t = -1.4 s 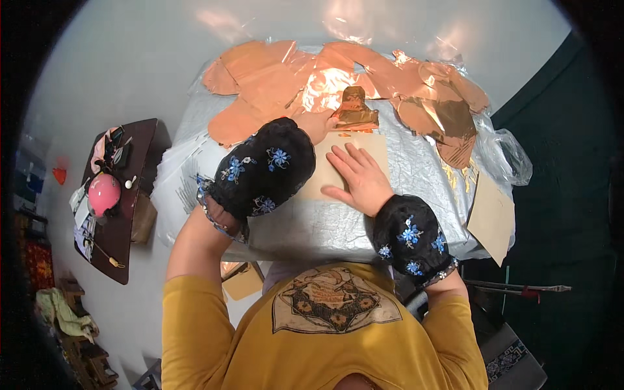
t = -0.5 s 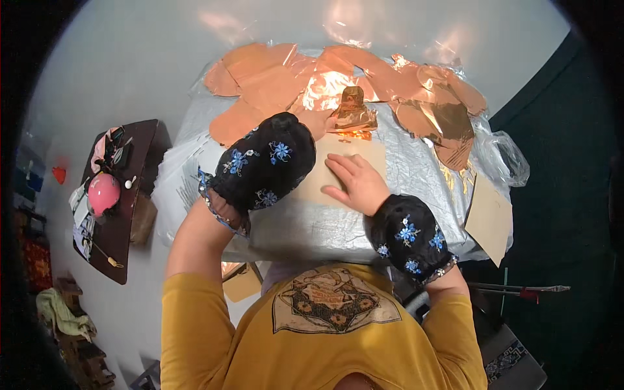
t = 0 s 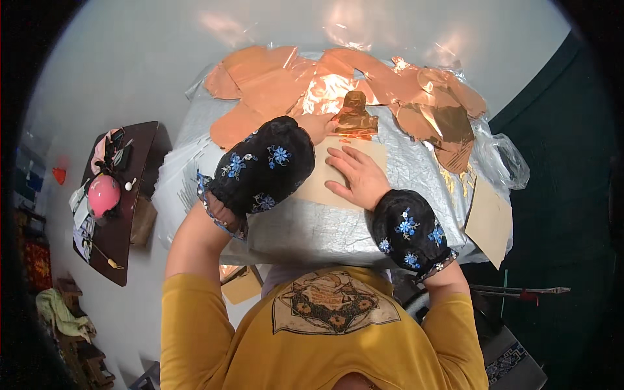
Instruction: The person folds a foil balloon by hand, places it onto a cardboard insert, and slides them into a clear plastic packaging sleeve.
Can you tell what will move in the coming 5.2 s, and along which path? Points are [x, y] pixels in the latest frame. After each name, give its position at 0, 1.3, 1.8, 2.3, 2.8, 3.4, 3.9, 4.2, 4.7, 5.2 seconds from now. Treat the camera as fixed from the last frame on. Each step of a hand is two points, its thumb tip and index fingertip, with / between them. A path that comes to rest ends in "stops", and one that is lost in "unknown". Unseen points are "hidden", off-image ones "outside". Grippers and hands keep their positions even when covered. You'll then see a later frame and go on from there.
rose-gold foil balloon: [354, 118] [348, 105] [345, 106] [347, 108] [345, 112] [355, 112] [345, 157] [345, 156] [349, 161] [346, 164]
left hand: [337, 124]/[332, 116] [330, 119]/[328, 113] [319, 130]/[319, 121] [334, 135]/[332, 120] [334, 122]/[326, 114] [328, 126]/[331, 120] [314, 146]/[325, 141] [315, 150]/[321, 143] [327, 159]/[330, 149] [323, 163]/[331, 148]

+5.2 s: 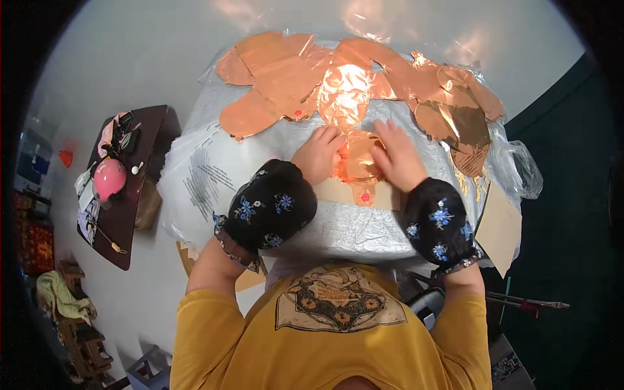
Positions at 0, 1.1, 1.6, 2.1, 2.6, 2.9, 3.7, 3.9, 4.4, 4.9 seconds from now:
tan cardboard insert: [352, 171] [352, 171] [356, 172] [370, 179] [437, 178] stops
left hand: [335, 157]/[344, 141] [347, 161]/[344, 132] stops
right hand: [374, 149]/[377, 125] [389, 143]/[390, 123] [399, 161]/[402, 147] [413, 197]/[414, 172] [416, 200]/[417, 172] [372, 192]/[367, 179] [376, 192]/[367, 177] [376, 192]/[367, 176] [375, 194]/[370, 181] [367, 196]/[366, 184]

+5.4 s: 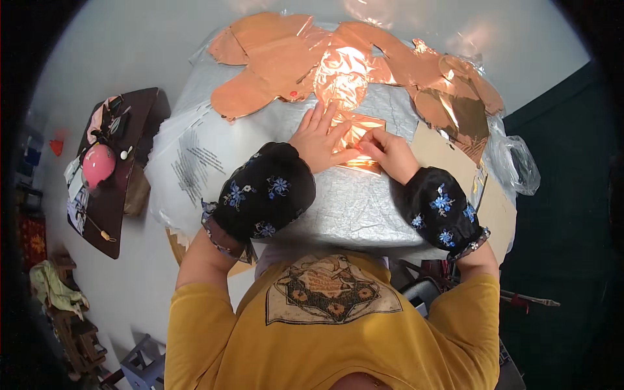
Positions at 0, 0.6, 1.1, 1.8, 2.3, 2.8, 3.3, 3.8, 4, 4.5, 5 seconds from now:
rose-gold foil balloon: [358, 139] [360, 139] [362, 138] [360, 138] [348, 141] [339, 138] [430, 159] [435, 187] [443, 191] [419, 197] [405, 195]
tan cardboard insert: [444, 164] [444, 164] [444, 164] [444, 164] [444, 164] [444, 164] [444, 164] [444, 164] [448, 175] [398, 193] [402, 194]
left hand: [353, 153]/[345, 122] [349, 146]/[347, 122] [343, 139]/[346, 121] [340, 140]/[343, 121] [336, 116]/[322, 113] [323, 106]/[319, 114] [399, 132]/[401, 153] [419, 167]/[419, 167] [411, 157]/[418, 144] [369, 187]/[374, 178] [416, 160]/[417, 154]
right hand: [364, 145]/[367, 144] [359, 174]/[358, 155] [344, 177]/[348, 152] [333, 174]/[349, 149] [339, 174]/[353, 150] [338, 168]/[342, 148] [445, 172]/[440, 162] [437, 209]/[434, 203] [448, 214]/[447, 209] [428, 218]/[426, 217] [419, 215]/[415, 214]

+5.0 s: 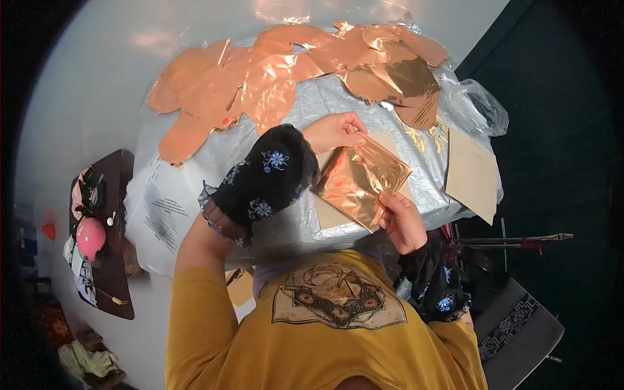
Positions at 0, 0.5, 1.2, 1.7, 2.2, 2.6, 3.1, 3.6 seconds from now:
rose-gold foil balloon: [363, 180] [361, 184] [370, 179] [377, 178] [392, 182] [385, 178] [374, 179] [374, 177]
left hand: [363, 142]/[364, 135] [366, 143]/[362, 141] [353, 160]/[348, 160] [368, 117]/[370, 109] [382, 99]/[382, 94] [343, 170]/[344, 162] [368, 195]/[369, 162] [368, 209]/[376, 169]
right hand: [382, 195]/[378, 195] [382, 195]/[374, 193] [385, 194]/[383, 191] [391, 197]/[388, 195] [406, 202]/[405, 201] [399, 196]/[400, 196] [374, 196]/[374, 190] [379, 195]/[376, 192]

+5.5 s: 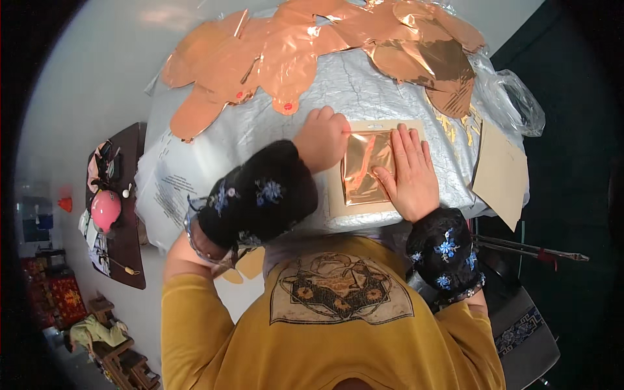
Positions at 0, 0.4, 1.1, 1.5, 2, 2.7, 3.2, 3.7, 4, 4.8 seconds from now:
rose-gold foil balloon: [377, 167] [376, 167] [374, 166] [373, 166] [380, 166] [389, 164] [386, 158] [393, 153] [416, 151] [416, 200]
tan cardboard insert: [376, 168] [376, 168] [376, 168] [376, 168] [376, 168] [384, 167] [383, 159] [387, 156] [411, 154] [412, 205]
clear plastic sleeve with printed warning: [179, 193] [179, 193] [179, 193] [179, 193] [179, 193] [179, 193] [179, 193] [177, 198] [189, 208] [296, 175]
left hand: [340, 133]/[346, 130] [366, 129]/[363, 148] [353, 174]/[353, 135] [366, 198]/[375, 154] [364, 198]/[376, 158] [372, 195]/[379, 153] [276, 150]/[261, 119] [193, 186]/[181, 181] [199, 212]/[194, 204] [323, 199]/[315, 186]

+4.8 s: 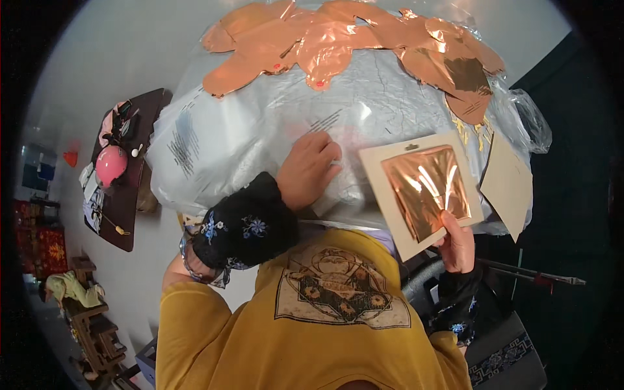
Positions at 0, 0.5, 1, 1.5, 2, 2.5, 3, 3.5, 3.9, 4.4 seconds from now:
rose-gold foil balloon: [425, 191] [382, 223] [374, 226] [376, 201] [362, 196] [367, 197] [360, 195] [358, 186] [357, 182] [353, 178]
tan cardboard insert: [422, 191] [377, 223] [369, 230] [372, 204] [359, 197] [364, 198] [359, 195] [354, 188] [353, 184] [351, 182]
clear plastic sleeve with printed warning: [320, 136] [329, 137] [328, 141] [330, 147] [336, 151] [347, 158] [349, 164] [349, 165] [349, 167] [347, 174]
left hand: [338, 172]/[334, 157] [344, 165]/[336, 158] [343, 162]/[335, 161] [342, 179]/[339, 174] [322, 166]/[323, 136] [333, 188]/[335, 152] [298, 181]/[294, 151] [340, 235]/[342, 214] [334, 224]/[338, 208] [338, 228]/[342, 212]
right hand: [447, 211]/[440, 215] [411, 234]/[404, 221] [405, 236]/[396, 224] [399, 217]/[393, 210] [384, 216]/[375, 215] [385, 215]/[374, 214] [383, 214]/[372, 215] [376, 208]/[366, 209] [374, 204]/[363, 209] [371, 201]/[362, 209]

